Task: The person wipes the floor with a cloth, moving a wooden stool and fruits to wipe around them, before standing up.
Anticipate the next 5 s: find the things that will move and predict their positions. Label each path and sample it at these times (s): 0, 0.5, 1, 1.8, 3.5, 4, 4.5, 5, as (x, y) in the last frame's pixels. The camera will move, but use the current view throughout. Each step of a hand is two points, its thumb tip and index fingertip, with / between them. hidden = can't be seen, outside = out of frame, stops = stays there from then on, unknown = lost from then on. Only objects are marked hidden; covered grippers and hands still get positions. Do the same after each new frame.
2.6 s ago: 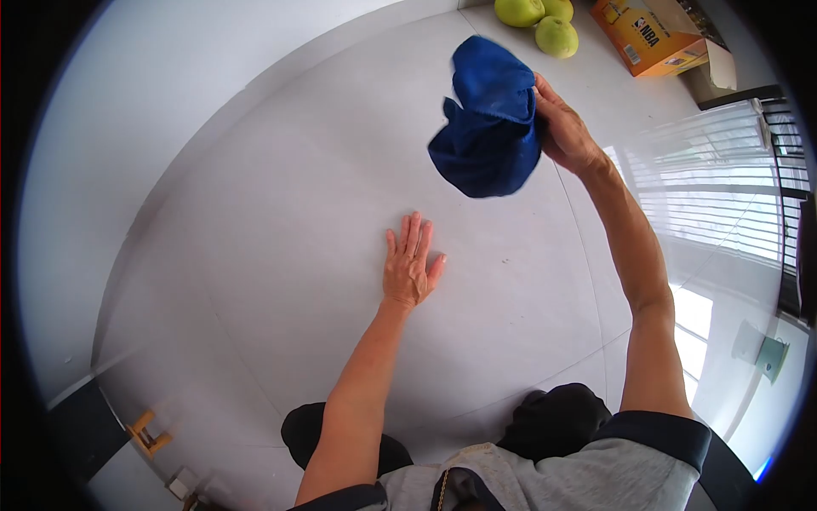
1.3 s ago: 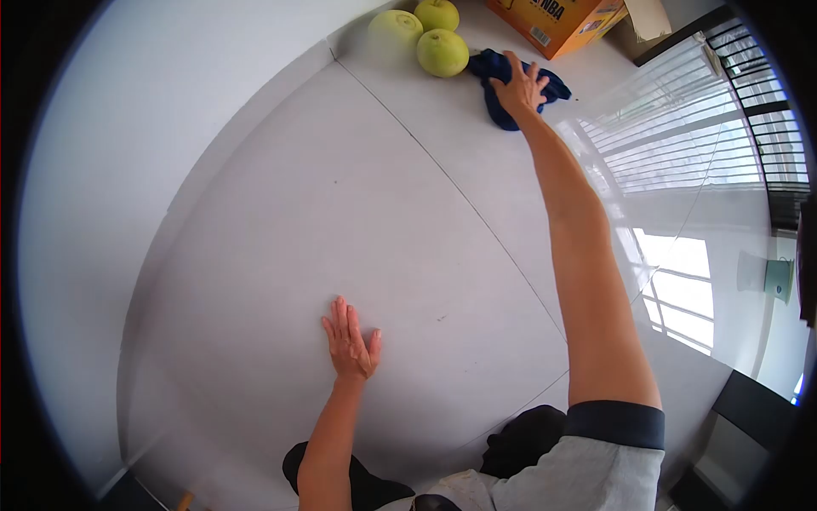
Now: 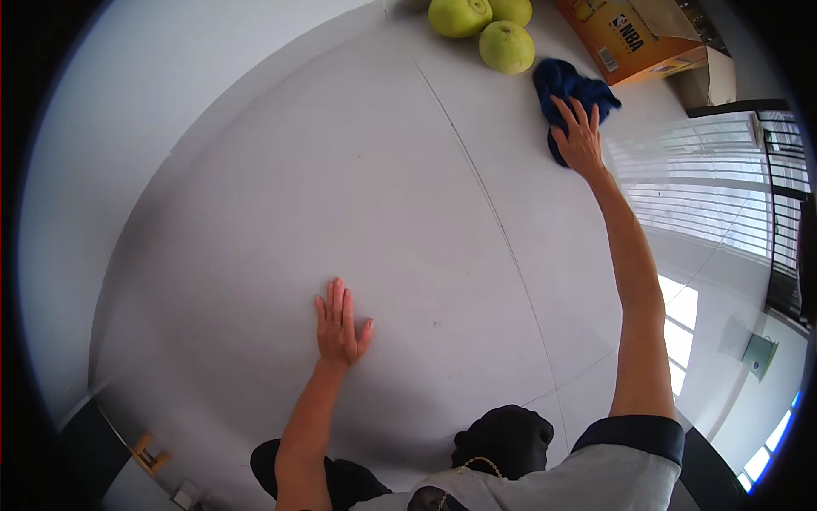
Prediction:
blue cloth: (572, 100) (327, 178) (552, 211) (571, 329) (193, 252) (300, 197) (391, 265) (471, 338)
left hand: (367, 319)/(347, 289) (387, 321)/(367, 286) (425, 346)/(421, 324) (414, 472)/(409, 440) (173, 400)/(157, 366) (248, 236)/(211, 211) (393, 335)/(341, 304) (430, 444)/(381, 403)
right hand: (554, 129)/(553, 98) (361, 231)/(332, 216) (534, 242)/(515, 224) (593, 326)/(586, 306) outside (325, 181)/(335, 123) (453, 287)/(433, 221) (536, 361)/(581, 287)

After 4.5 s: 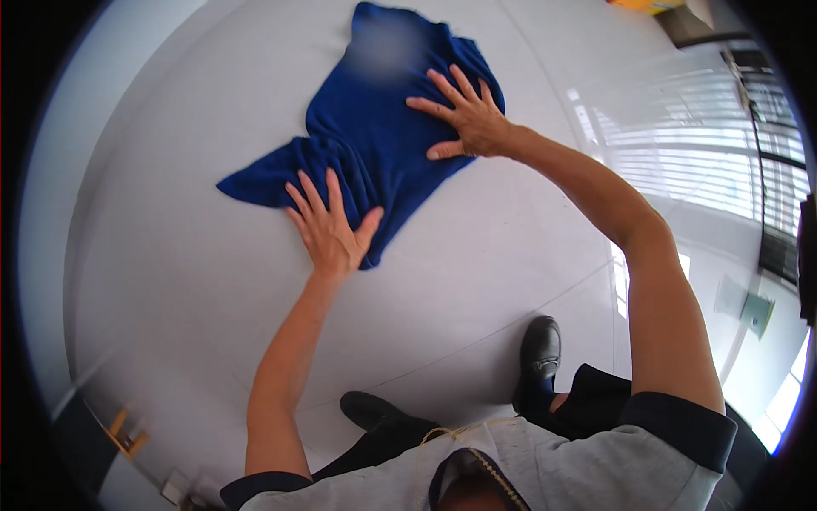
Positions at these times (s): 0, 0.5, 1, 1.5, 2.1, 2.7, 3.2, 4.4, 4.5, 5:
blue cloth: (377, 134) (445, 123) (259, 293) (643, 251) (213, 276) (129, 198) (597, 257) (687, 234) (692, 178) (582, 89)
left hand: (376, 208)/(330, 167) (415, 239)/(367, 160) (130, 315)/(128, 295) (92, 262)/(91, 227) (108, 380)/(101, 351) (86, 383)/(74, 352) (120, 362)/(115, 325) outside outside (411, 505)/(418, 456)
right hand: (431, 159)/(412, 102) (512, 183)/(535, 109) (257, 421)/(225, 361) (591, 267)/(625, 217) (252, 359)/(222, 314) (125, 277)/(113, 228) (518, 300)/(569, 234) (681, 206)/(692, 203) (671, 133)/(682, 132) (574, 126)/(567, 74)

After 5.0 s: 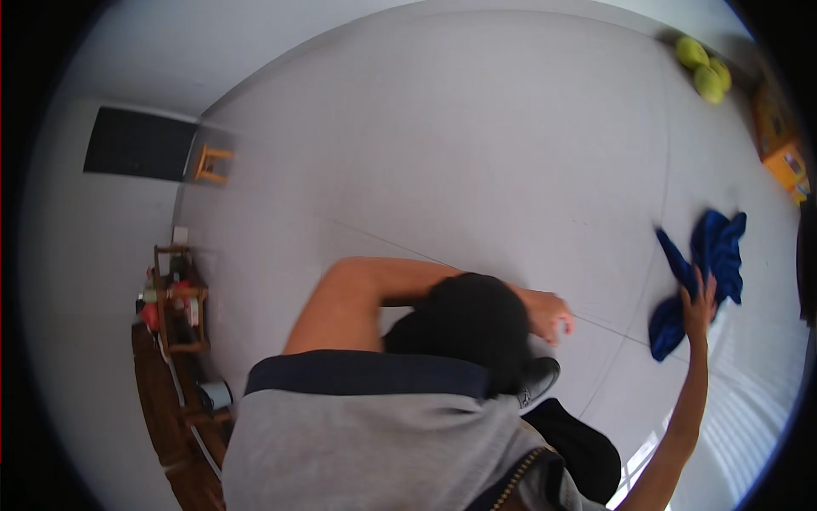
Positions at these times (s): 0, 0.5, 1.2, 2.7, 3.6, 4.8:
blue cloth: (700, 278) (697, 346) (675, 334) (729, 273) (761, 337) (730, 395)
left hand: (550, 346)/(565, 333) (661, 202)/(669, 181) (645, 259)/(649, 231) (642, 262)/(648, 239) (659, 272)/(651, 238) (661, 271)/(652, 240)
right hand: (686, 290)/(699, 268) (678, 342)/(699, 329) (648, 316)/(670, 309) (722, 282)/(733, 264) (747, 339)/(763, 332) (726, 410)/(739, 399)

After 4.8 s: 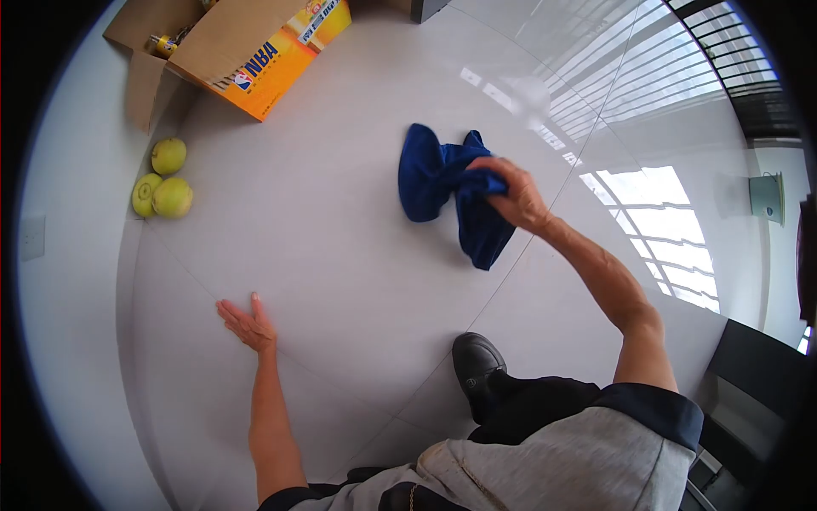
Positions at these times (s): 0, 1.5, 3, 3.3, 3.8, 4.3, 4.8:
blue cloth: (460, 189) (525, 248) (566, 238) (494, 214) (377, 253) (246, 281) (325, 322)
right hand: (490, 195)/(478, 166) (506, 290)/(507, 256) (538, 277)/(538, 242) (474, 231)/(460, 203) (365, 289)/(335, 263) (262, 332)/(241, 323) (357, 334)/(333, 340)

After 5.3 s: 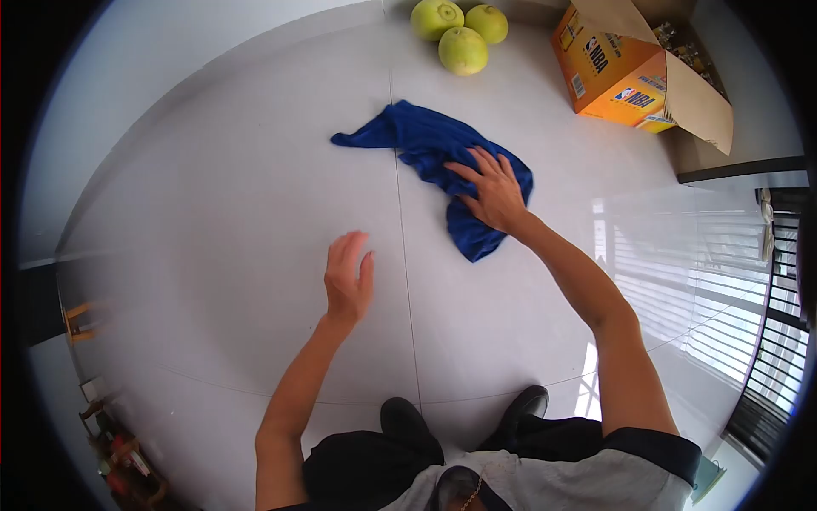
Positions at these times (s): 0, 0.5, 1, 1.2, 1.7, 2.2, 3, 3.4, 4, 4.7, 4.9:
blue cloth: (453, 164) (491, 192) (525, 220) (491, 163) (517, 209) (506, 186) (605, 225) (530, 271) (556, 144) (662, 217) (690, 237)
yellow-green pomelo: (463, 51) (461, 47) (498, 140) (573, 340) (506, 126) (508, 76) (487, 55) stops
left hand: (370, 248)/(365, 228) (486, 49)/(433, 43) (454, 104)/(505, 116) (523, 320)/(519, 219) (471, 89)/(522, 114) (528, 79)/(500, 59) (458, 206)/(455, 169) (490, 187)/(478, 154) (482, 185)/(473, 153) (482, 179)/(478, 152) (577, 217)/(583, 187)

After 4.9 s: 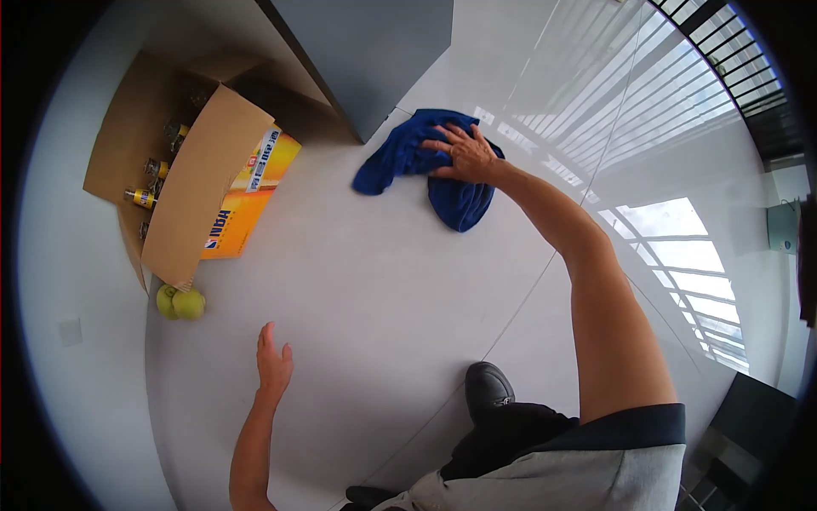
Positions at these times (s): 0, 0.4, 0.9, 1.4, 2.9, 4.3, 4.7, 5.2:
blue cloth: (437, 160) (465, 97) (539, 174) (609, 210) (313, 387) (257, 402) (268, 447) (298, 449)
left hand: (286, 346)/(271, 324) (372, 326)/(352, 282) (377, 338)/(348, 279) (375, 338)/(345, 278) (362, 509)/(351, 500) outside outside unknown
right hand: (429, 174)/(420, 145) (452, 99)/(460, 71) (499, 222)/(508, 173) (607, 228)/(620, 203) (351, 429)/(319, 413) (284, 402)/(261, 397) (289, 471)/(271, 461) (304, 438)/(290, 442)

